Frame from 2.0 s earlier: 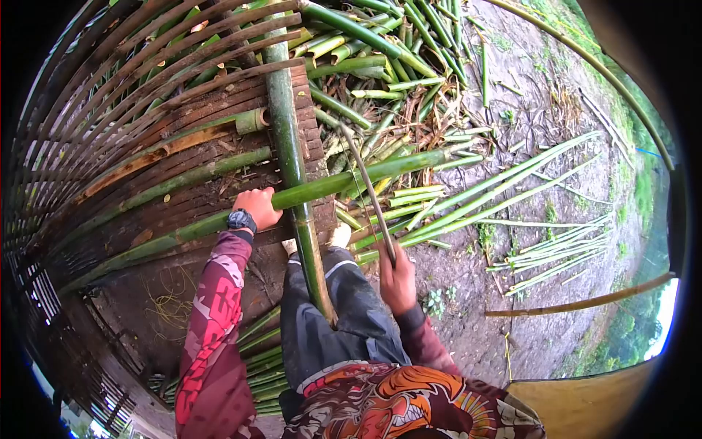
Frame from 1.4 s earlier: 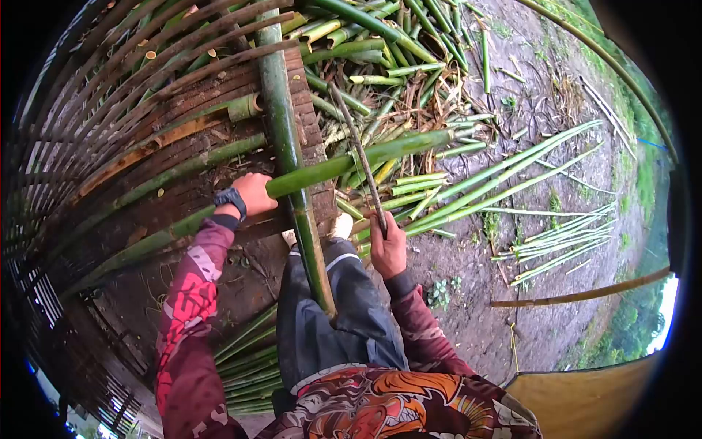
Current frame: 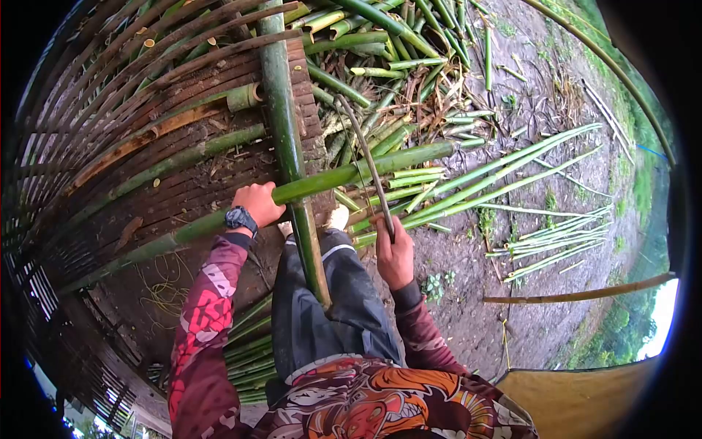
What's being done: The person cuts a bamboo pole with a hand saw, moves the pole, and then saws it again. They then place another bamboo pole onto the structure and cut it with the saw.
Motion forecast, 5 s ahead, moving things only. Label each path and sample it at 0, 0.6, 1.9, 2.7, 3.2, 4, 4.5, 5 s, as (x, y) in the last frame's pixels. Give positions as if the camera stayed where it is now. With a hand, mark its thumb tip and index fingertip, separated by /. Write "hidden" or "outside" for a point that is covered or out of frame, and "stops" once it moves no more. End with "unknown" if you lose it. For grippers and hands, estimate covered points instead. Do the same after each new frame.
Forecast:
bow hand saw: (370, 165) (374, 173) (389, 197) (384, 176) (388, 173) (380, 146) (383, 167) (368, 155)
shorter green bamboo pole: (215, 221) (217, 221) (213, 206) (210, 204) (207, 196) (211, 214) stops
left hand: (281, 203)/(271, 192) (282, 204)/(271, 191) (271, 190)/(261, 181) (272, 189)/(263, 178) (271, 176)/(261, 163) (278, 202)/(272, 188) (278, 199)/(270, 182) (278, 201)/(270, 183)
right hand: (380, 225)/(377, 221) (388, 226)/(384, 221) (403, 266)/(396, 264) (398, 237)/(390, 237) (401, 237)/(396, 236) (393, 192)/(391, 192) (399, 225)/(399, 220) (384, 217)/(383, 210)

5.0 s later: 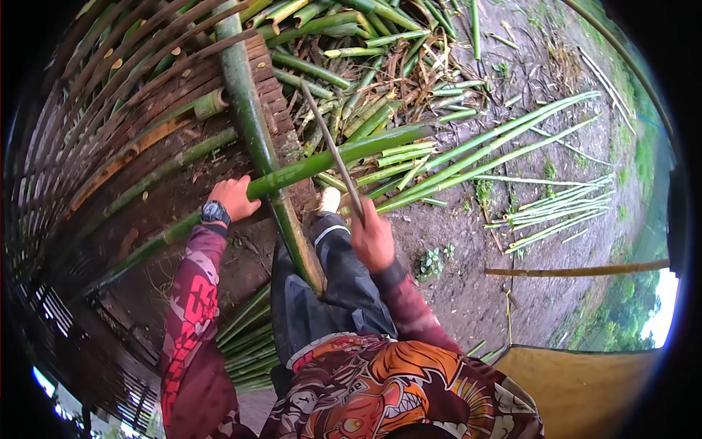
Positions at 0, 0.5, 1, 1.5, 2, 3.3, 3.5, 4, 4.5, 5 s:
bow hand saw: (333, 150) (349, 165) (357, 182) (361, 190) (363, 188) (217, 136) (177, 139) (178, 100) stops
shorter green bamboo pole: (195, 219) (196, 221) (195, 218) (196, 223) (190, 228) (182, 233) (175, 238) (174, 238) (176, 237) (236, 306)
left hand: (257, 201)/(247, 183) (257, 197)/(246, 180) (257, 199)/(246, 181) (260, 199)/(245, 184) (259, 198)/(247, 186) (257, 200)/(245, 186) (256, 203)/(243, 187) (255, 203)/(243, 185) (259, 207)/(255, 199) (337, 245)/(336, 243)
right hand: (355, 212)/(353, 205) (368, 223)/(368, 217) (380, 248)/(378, 243) (386, 259)/(384, 255) (381, 246)/(381, 245) (274, 179)/(271, 170) (229, 145)/(214, 143) (262, 161)/(255, 140) (323, 176)/(315, 159) (371, 223)/(371, 220)

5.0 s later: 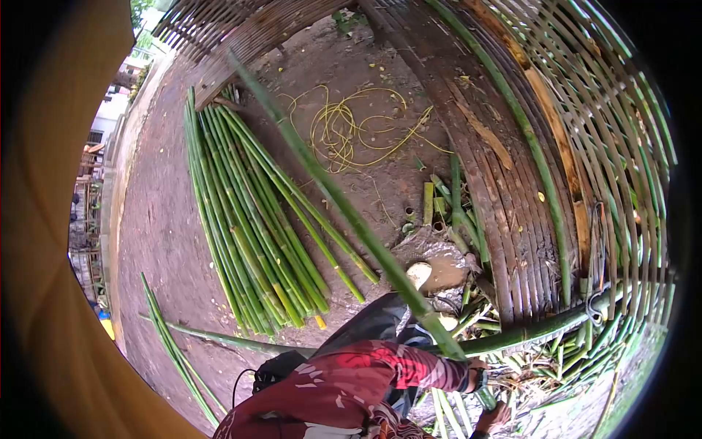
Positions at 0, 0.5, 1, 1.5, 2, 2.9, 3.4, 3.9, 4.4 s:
shorter green bamboo pole: (367, 241) (255, 212) hidden hidden hidden hidden hidden hidden hidden
long green bamboo pole: (484, 428) (484, 428) (484, 428) (484, 428) (484, 428) (453, 386) (486, 435) (508, 420) (468, 373)
left hand: (469, 377)/(469, 376) (276, 229)/(277, 229) (345, 306)/(346, 300) (512, 352)/(529, 346) (511, 354)/(518, 354) (507, 357)/(512, 348) (505, 358)/(519, 357) (486, 388)/(488, 378) (406, 222)/(434, 213)
right hand: (492, 402)/(497, 404) (315, 293)/(329, 273) (452, 319)/(455, 313) (462, 375)/(457, 374) (438, 361)/(434, 360) (443, 350)/(432, 356) (475, 388)/(469, 391) (479, 374)/(480, 363) (506, 434)/(501, 427)

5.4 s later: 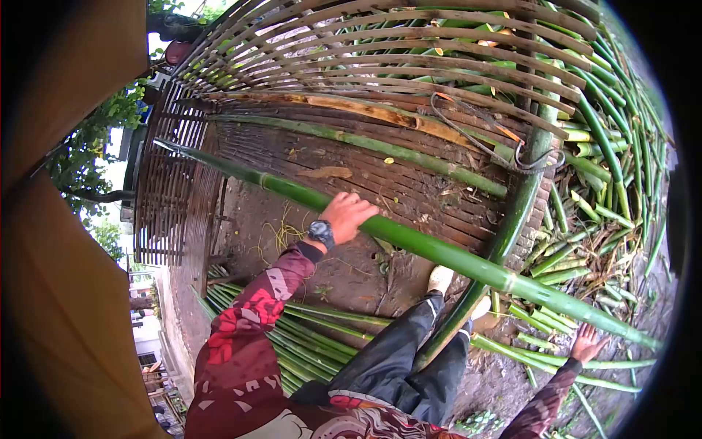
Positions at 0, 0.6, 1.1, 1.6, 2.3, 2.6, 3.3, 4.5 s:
bow hand saw: (488, 134) (488, 134) (488, 134) (488, 134) (492, 153) (501, 233) (502, 229) (561, 296)
long green bamboo pole: (422, 246) (424, 208) (413, 181) (456, 194) (472, 203) (476, 211) (479, 214) (575, 279)
left hand: (358, 220)/(374, 209) (337, 177)/(349, 165) (323, 158)/(329, 141) (314, 156)/(321, 135) (318, 156)/(321, 139) (317, 155)/(321, 139) (317, 156)/(320, 137) (471, 240)/(479, 228)
right hand: (609, 334)/(597, 323) (600, 295)/(596, 291) (584, 267)/(582, 260) (557, 215)/(570, 206) (504, 227)/(512, 215) (474, 296)/(482, 291) (471, 290)/(481, 283) (534, 355)/(541, 348)

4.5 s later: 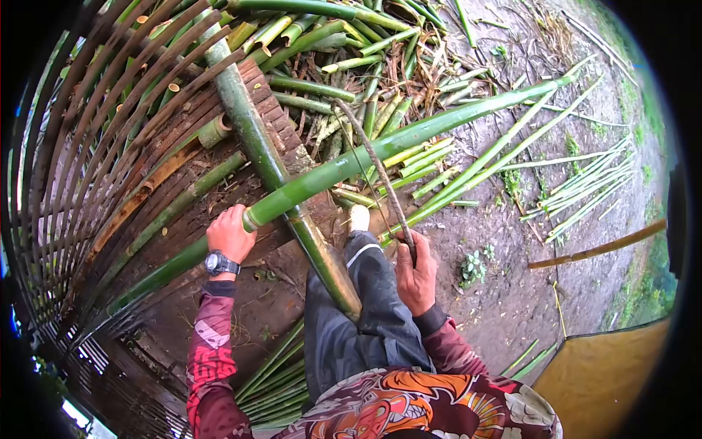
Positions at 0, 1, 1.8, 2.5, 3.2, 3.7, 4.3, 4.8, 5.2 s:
bow hand saw: (371, 170) (400, 202) (396, 182) (394, 172) (365, 129) (409, 180) (366, 127) (372, 133) (363, 128)
long green bamboo pole: (318, 179) (339, 179) (347, 174) (347, 174) (348, 173) (349, 172) (346, 164) (347, 162) (346, 156)
left hand: (252, 224)/(244, 210) (264, 231)/(256, 196) (337, 185)/(324, 172) (334, 184)/(323, 172) (338, 186)/(327, 171) (338, 183)/(327, 172) (336, 175)/(327, 160) stops
right hand: (400, 244)/(402, 230) (431, 263)/(431, 255) (433, 238)/(427, 230) (427, 220)/(425, 213) (392, 155)/(392, 157) (445, 228)/(442, 222) (393, 181)/(392, 174) (402, 170)/(401, 169) (392, 183)/(391, 174)

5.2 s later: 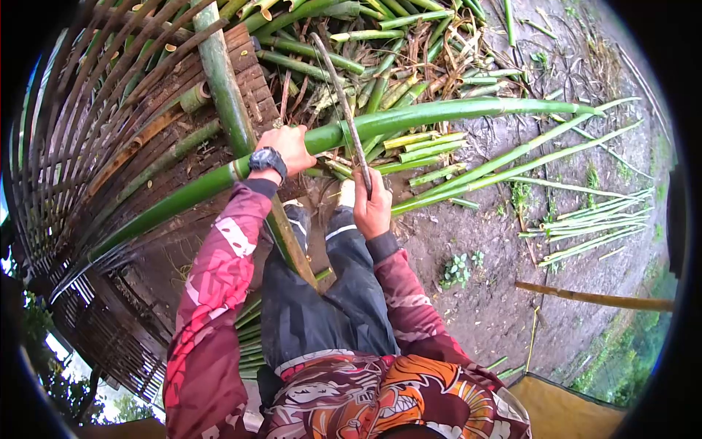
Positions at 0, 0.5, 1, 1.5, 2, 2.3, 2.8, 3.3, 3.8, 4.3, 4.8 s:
bow hand saw: (344, 110) (349, 111) (350, 110) (350, 113) (356, 115) (374, 169) (355, 112) (381, 180) (352, 106) (379, 182) (356, 124)
left hand: (309, 154)/(299, 137) (309, 155)/(301, 139) (303, 145)/(300, 134) (306, 145)/(302, 134) (314, 156)/(308, 140) (313, 157)/(308, 140) (302, 145)/(303, 136) (304, 147)/(300, 135) (303, 148)/(299, 137) (306, 151)/(302, 136) (296, 144)/(299, 135)
right hand: (357, 178)/(360, 168) (365, 166)/(367, 166) (360, 169)/(361, 164) (370, 176)/(369, 171) (368, 173)/(369, 165) (393, 236)/(393, 229) (364, 164)/(363, 165) (398, 248)/(395, 241) (361, 157)/(361, 156) (394, 254)/(388, 252) (363, 180)/(361, 178)

